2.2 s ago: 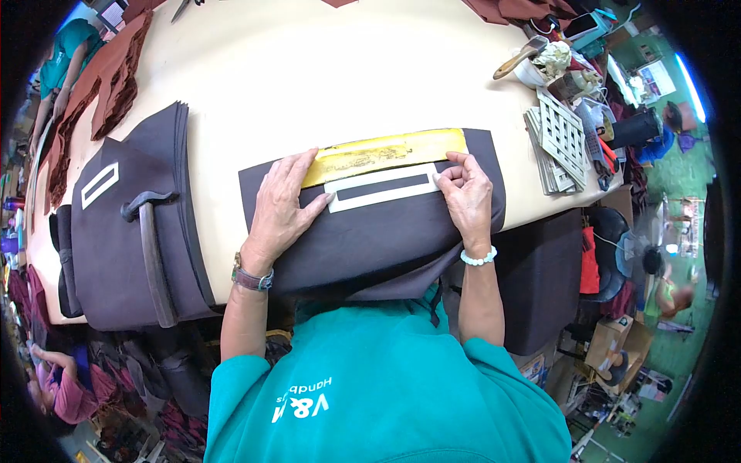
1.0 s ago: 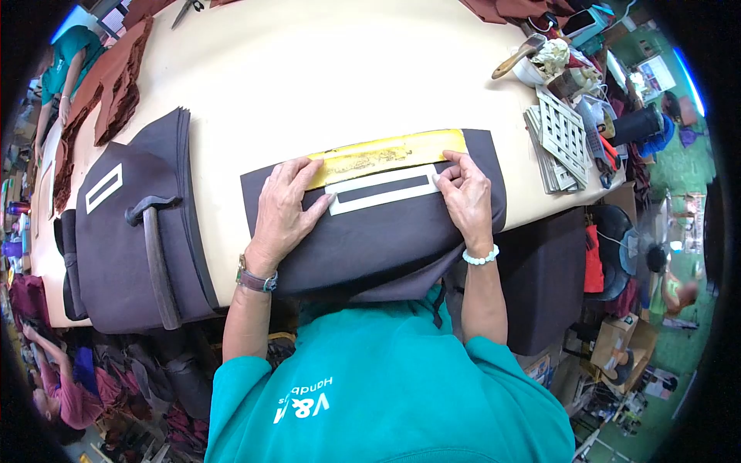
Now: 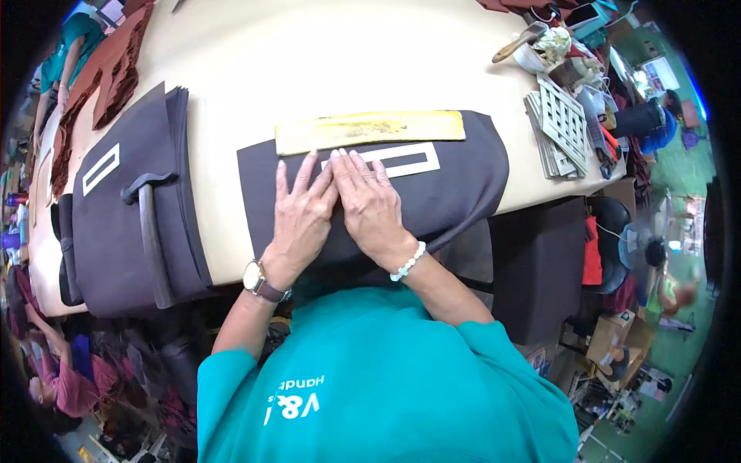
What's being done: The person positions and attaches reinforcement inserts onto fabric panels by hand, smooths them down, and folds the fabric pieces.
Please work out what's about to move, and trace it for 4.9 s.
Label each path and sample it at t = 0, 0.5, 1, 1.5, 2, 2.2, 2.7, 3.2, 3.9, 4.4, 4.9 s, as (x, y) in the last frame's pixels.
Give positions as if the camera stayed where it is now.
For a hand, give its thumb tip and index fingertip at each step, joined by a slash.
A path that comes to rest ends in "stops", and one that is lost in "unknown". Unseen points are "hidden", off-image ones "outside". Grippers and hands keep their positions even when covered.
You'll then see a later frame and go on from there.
yellow guide strip: (370, 127) (370, 127) (370, 127) (375, 122) (472, 70) stops
hammer: (149, 235) (149, 235) (149, 235) (149, 235) (149, 235) (149, 235) (149, 235) (149, 235) (183, 218) (217, 202) (155, 222)
dark fabric panel: (373, 208) (375, 214) (378, 213) (383, 204) (379, 199) (350, 200) (116, 297) (116, 230) (136, 227) (134, 215) (134, 215)
white slotted rectangular insert: (384, 162) (382, 161) (364, 162) (364, 162) (364, 162) (364, 162) (364, 162) (88, 170) (96, 173) (104, 162) (104, 162)
left hand: (320, 198)/(341, 170) (310, 204)/(337, 173) (304, 195)/(315, 164) (335, 135)/(295, 98) (273, 205)/(260, 197) (216, 215)/(216, 205) (41, 328)/(31, 310) (78, 174)/(69, 180) (117, 147)/(99, 154) (118, 143)/(100, 154) (110, 161)/(116, 141)
right hand: (344, 187)/(339, 153) (448, 162)/(450, 132) (459, 159)/(461, 141) (380, 145)/(383, 108) (488, 151)/(503, 153) (486, 150)/(487, 150) (140, 139)/(124, 132) (154, 126)/(151, 104) (170, 179)/(141, 149) (231, 127)/(221, 94) (183, 172)/(169, 136)

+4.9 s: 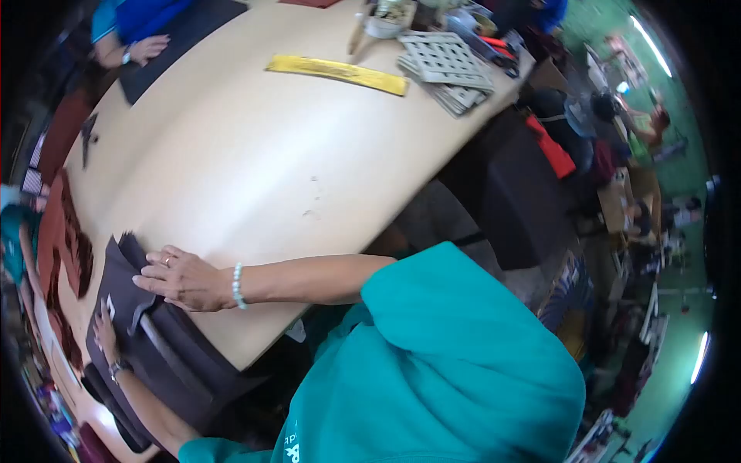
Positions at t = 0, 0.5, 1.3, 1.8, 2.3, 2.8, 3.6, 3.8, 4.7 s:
yellow guide strip: (338, 72) (338, 72) (338, 72) (338, 72) (338, 72) (338, 72) (331, 70) (329, 66) (289, 200)
dark fabric panel: hidden (521, 183) (523, 176) (518, 177) (400, 92) (302, 214) (284, 223) (301, 222) (301, 222)
left hand: (107, 318)/(102, 300) (136, 256)/(104, 251) (314, 226)/(283, 202) unknown
right hand: (166, 298)/(140, 279) (527, 152)/(531, 151) (498, 126)/(501, 128) (535, 134)/(529, 133) (348, 111)/(345, 129) (308, 179)/(305, 150) (304, 73)/(305, 51) (298, 64)/(296, 44) (361, 150)/(365, 127)

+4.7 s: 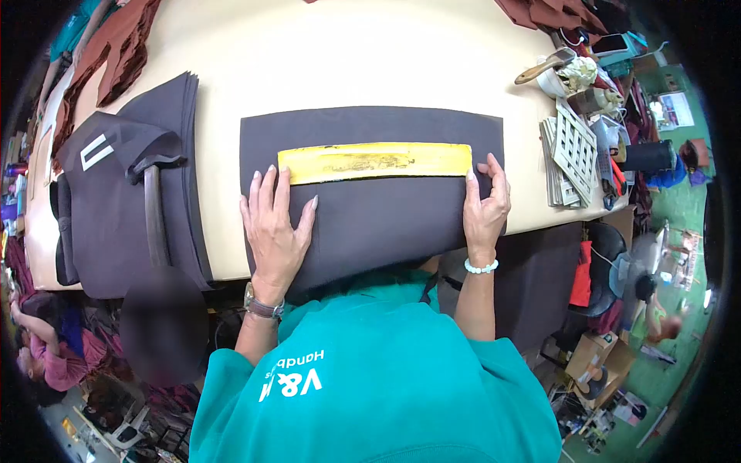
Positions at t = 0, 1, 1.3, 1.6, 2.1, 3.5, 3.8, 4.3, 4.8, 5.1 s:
yellow guide strip: (375, 160) (379, 129) (379, 129) (377, 128) (376, 126) hidden (375, 129) (370, 130) (384, 126) (388, 127)
left hand: (310, 204)/(282, 170) (315, 179)/(296, 144) (315, 178)/(296, 143) (316, 179)/(294, 142) (317, 176)/(291, 137) unknown
right hand: (471, 173)/(489, 157) (462, 170)/(470, 145) (457, 169)/(468, 143) stops

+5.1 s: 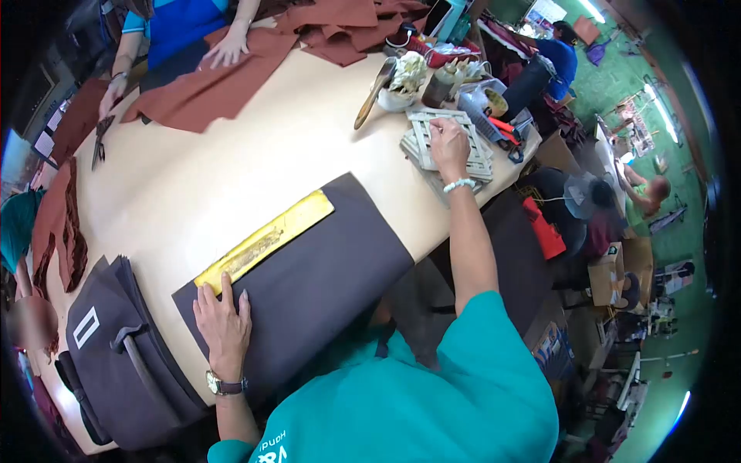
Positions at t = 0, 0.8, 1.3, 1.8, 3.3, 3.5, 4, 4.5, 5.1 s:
white slotted rectangular insert: hidden (481, 101) (288, 267) (278, 266) (275, 268) (274, 267) (281, 260) (274, 265) (273, 265)
left hand: (242, 296)/(222, 275) (241, 291)/(224, 274) (211, 281)/(208, 266) (230, 295)/(207, 261) (232, 297)/(213, 266) (239, 303)/(238, 290) (234, 316)/(242, 293) stops
right hand: (428, 127)/(429, 125) (479, 98)/(480, 92) (324, 243)/(319, 228) (310, 243)/(311, 220) (311, 242)/(316, 229) (308, 250)/(307, 245) (244, 308)/(236, 270) (317, 254)/(332, 214) (297, 263)/(312, 224)

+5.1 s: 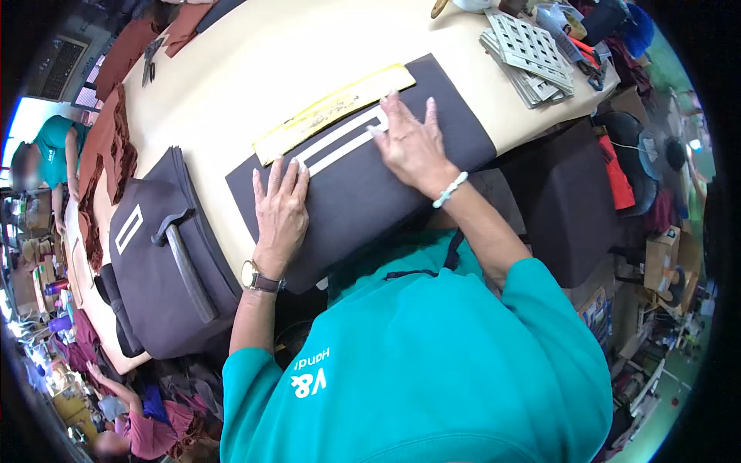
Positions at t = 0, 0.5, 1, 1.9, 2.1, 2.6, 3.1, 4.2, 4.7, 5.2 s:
yellow guide strip: (333, 109) (333, 109) (430, 54) (462, 49) stops
hammer: (185, 266) (185, 266) (185, 266) (185, 266) (185, 266) (185, 266) (185, 266) (182, 268) (185, 266) (202, 309)
dark fabric panel: (359, 179) (359, 179) (355, 171) (154, 319) (167, 303) (184, 266) (173, 269) (182, 263) (184, 260) (168, 264)
white slotted rectangular insert: (342, 140) (342, 142) (342, 142) (342, 142) (342, 142) (342, 142) (128, 228) (124, 234) (125, 236) (128, 228)
left hand: (291, 195)/(304, 167) (284, 212)/(288, 183) (279, 207)/(248, 195) (102, 375)/(87, 371) (101, 322)/(88, 323) (120, 254)/(114, 257) (129, 209)/(117, 214) (144, 204)/(135, 205) (145, 214)/(135, 205) (162, 193)/(143, 205)
right hand: (370, 135)/(388, 96) (401, 114)/(421, 80) (420, 61)/(432, 51) (150, 196)/(138, 196) (150, 211)/(134, 199) (164, 183)/(161, 165) (164, 191)/(156, 170) (172, 203)/(151, 182) (181, 216)/(169, 205) (173, 266)/(168, 267)

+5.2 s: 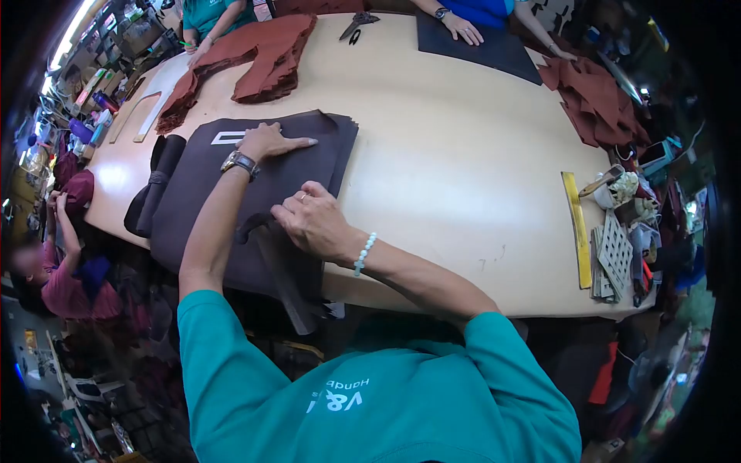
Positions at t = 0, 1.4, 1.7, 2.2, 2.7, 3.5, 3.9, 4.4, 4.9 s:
hammer: (278, 272) (290, 224) stops
dark fabric panel: hidden (576, 378) (578, 375) (576, 375) (593, 359) (495, 267) (476, 256) (474, 274) (476, 256)
left hand: (311, 144)/(274, 132) (438, 275)/(433, 244) (438, 277)/(434, 246) (439, 276)/(434, 246) (441, 277)/(436, 247) (421, 276)/(416, 251) (445, 252)/(448, 212) unknown
right hand: (289, 216)/(283, 211) (593, 332)/(593, 335) (598, 333)/(596, 335) (600, 343)/(594, 349) (635, 338)/(633, 331) (519, 307)/(535, 288) (514, 280)/(535, 259) (506, 266)/(519, 240) (571, 221)/(585, 210)

